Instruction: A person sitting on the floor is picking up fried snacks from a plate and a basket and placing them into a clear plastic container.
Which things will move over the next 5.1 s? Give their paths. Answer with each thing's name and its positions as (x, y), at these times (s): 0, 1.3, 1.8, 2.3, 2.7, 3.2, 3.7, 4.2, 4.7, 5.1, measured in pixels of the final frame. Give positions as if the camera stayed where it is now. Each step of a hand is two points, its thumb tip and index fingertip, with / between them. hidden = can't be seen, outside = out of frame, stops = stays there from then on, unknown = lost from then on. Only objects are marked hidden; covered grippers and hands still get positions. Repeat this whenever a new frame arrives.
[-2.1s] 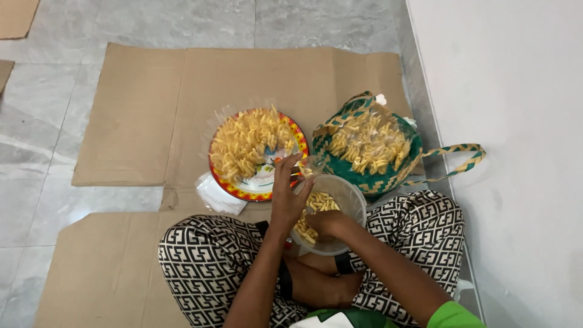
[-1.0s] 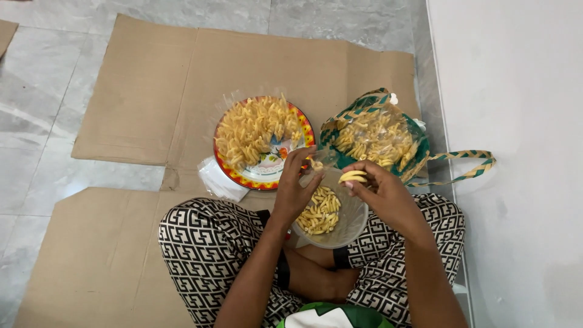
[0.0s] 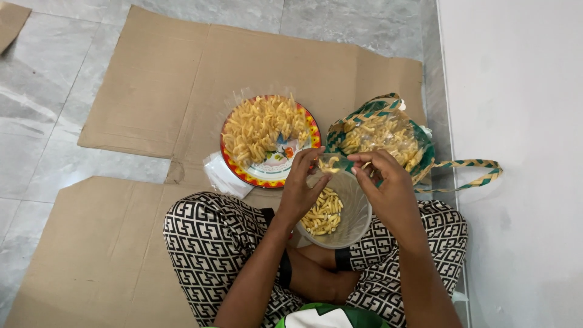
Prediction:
small clear plastic bag: (334, 164) (334, 170) (342, 170) (341, 165) (339, 168) (334, 175) (338, 177) (323, 161) (321, 166) (322, 171)
few fried snack sticks: (363, 167) (331, 171) (343, 170) (337, 164) (333, 167) (334, 175) (337, 180) (319, 161) (316, 166) (319, 171)
left hand: (329, 175)/(324, 147) (321, 171)/(321, 145) (331, 178)/(325, 146) (328, 175)/(321, 147) (329, 175)/(325, 149) (325, 173)/(332, 155) (329, 172)/(332, 155) (311, 163)/(310, 145) (314, 170)/(307, 144) (316, 175)/(311, 150)
right hand: (356, 169)/(348, 155) (353, 183)/(353, 180) (365, 172)/(364, 169) (375, 164)/(359, 163) (357, 172)/(345, 165) (348, 176)/(335, 163) (353, 177)/(335, 166) (358, 179)/(351, 177) (318, 219)/(314, 215) (315, 217)/(314, 210)

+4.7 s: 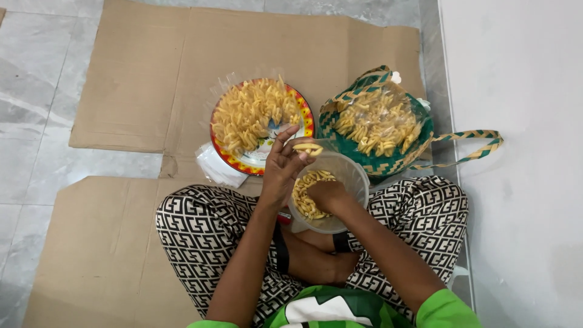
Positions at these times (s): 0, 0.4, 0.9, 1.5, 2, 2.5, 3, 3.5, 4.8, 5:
small clear plastic bag: (312, 148) (314, 153) (311, 150) (313, 144) (313, 145) (308, 144) (304, 143) (303, 145) (304, 135) (308, 131)
fried snack stick: hidden hidden (334, 175) (332, 141) (324, 139) hidden hidden hidden hidden hidden
right hand: (319, 202)/(316, 198) (314, 201)/(313, 193) (337, 178)/(333, 170) (345, 145)/(342, 134) (340, 139)/(345, 139) (322, 135)/(324, 139) (328, 144)/(311, 128) (321, 147)/(308, 134) (338, 184)/(338, 194) (337, 188)/(337, 193)

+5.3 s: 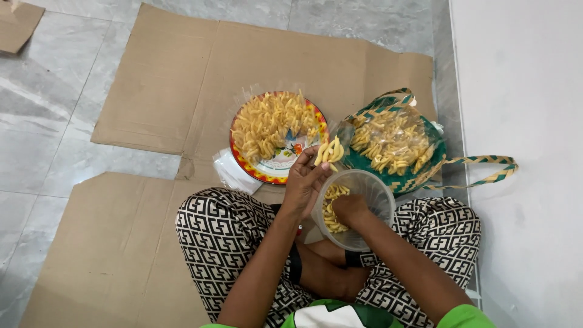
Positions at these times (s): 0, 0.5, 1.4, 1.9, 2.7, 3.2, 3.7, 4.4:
small clear plastic bag: (332, 149) (333, 150) (326, 149) (326, 149) (338, 152) (335, 162) (339, 166) (343, 167)
fried snack stick: hidden hidden hidden hidden (338, 198) (378, 155) (377, 160) (375, 169)
left hand: (326, 165)/(321, 150) (328, 166)/(322, 150) (320, 164)/(324, 146) (313, 162)/(322, 144) (328, 178)/(333, 152) (320, 167)/(333, 155) (326, 167)/(339, 162) (334, 178)/(336, 166)
right hand: (342, 214)/(344, 212) (339, 210)/(340, 210) (348, 208)/(347, 211) (350, 208)/(349, 212) (346, 196)/(342, 192) (390, 159)/(386, 153) (392, 164)/(393, 161) (393, 176)/(397, 167)

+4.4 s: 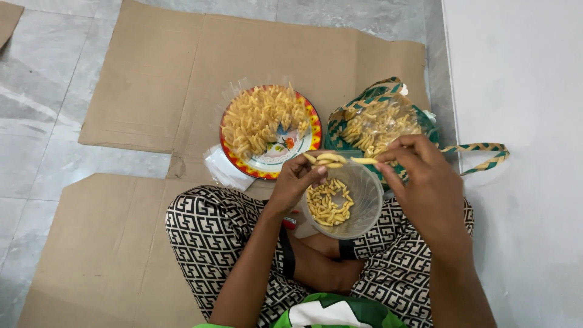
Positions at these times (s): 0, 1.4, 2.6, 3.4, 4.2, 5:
small clear plastic bag: (333, 160) (332, 166) (317, 166) (318, 153) (321, 150) (322, 150)
left hand: (324, 171)/(327, 159) (318, 167)/(329, 159) (314, 162)/(327, 154) (314, 164)/(315, 145) stops
right hand: (381, 167)/(385, 158) (345, 165)/(345, 163) (334, 171)/(323, 158) (336, 205)/(334, 202) (330, 220)/(327, 211) (351, 183)/(345, 177)

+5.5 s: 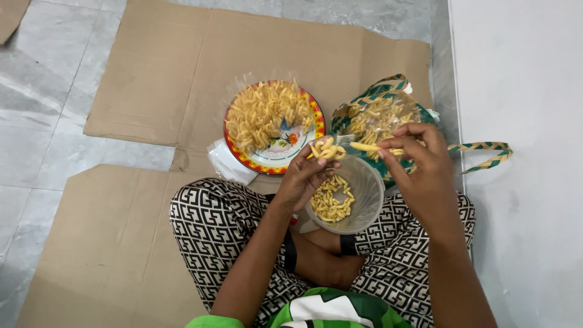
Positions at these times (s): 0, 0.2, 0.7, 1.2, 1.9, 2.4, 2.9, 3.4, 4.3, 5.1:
small clear plastic bag: (330, 149) (335, 154) (337, 155) (342, 157) (329, 155) (338, 167) (332, 177) (288, 133) (311, 128) (311, 132)
fried snack stick: (364, 147) (357, 148) (352, 149) hidden hidden hidden hidden hidden hidden hidden
left hand: (322, 161)/(324, 140) (327, 165)/(330, 141) (328, 165)/(334, 143) (329, 167)/(338, 146) (325, 165)/(334, 144) (340, 179)/(341, 160) (344, 182)/(344, 165) (296, 141)/(287, 132) (318, 138)/(311, 131) (318, 144)/(310, 135)
right hand: (381, 149)/(380, 145) (372, 149)/(372, 146) (368, 148)/(365, 146) (360, 151)/(363, 151) (349, 171)/(339, 151) (359, 173)/(348, 159) (358, 186)/(346, 168) (456, 172)/(464, 157) (459, 171)/(474, 160) (457, 171)/(468, 160)

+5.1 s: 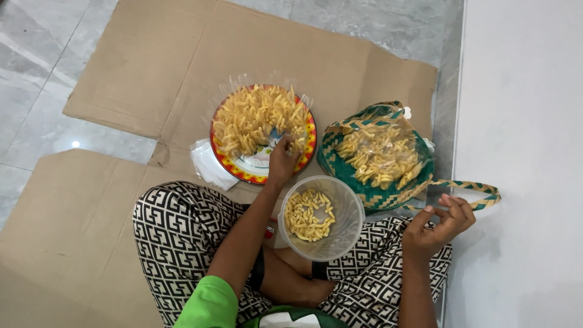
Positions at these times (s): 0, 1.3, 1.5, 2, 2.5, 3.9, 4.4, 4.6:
small clear plastic bag: (296, 139) (296, 128) stops
empty clear plastic bag: hidden hidden hidden hidden hidden (272, 137) (312, 165) (321, 172)
left hand: (302, 152)/(295, 141) (295, 142)/(291, 131) (296, 142)/(291, 132) (295, 148)/(289, 133) (199, 137)/(194, 132) (272, 132)/(262, 118) (312, 166)/(312, 164) (321, 175)/(316, 172)
right hand: (432, 205)/(445, 196) (431, 203)/(441, 195) (430, 204)/(440, 195) (432, 204)/(442, 194) (432, 202)/(443, 192) (426, 203)/(430, 191) (427, 204)/(427, 191) (425, 203)/(425, 192)

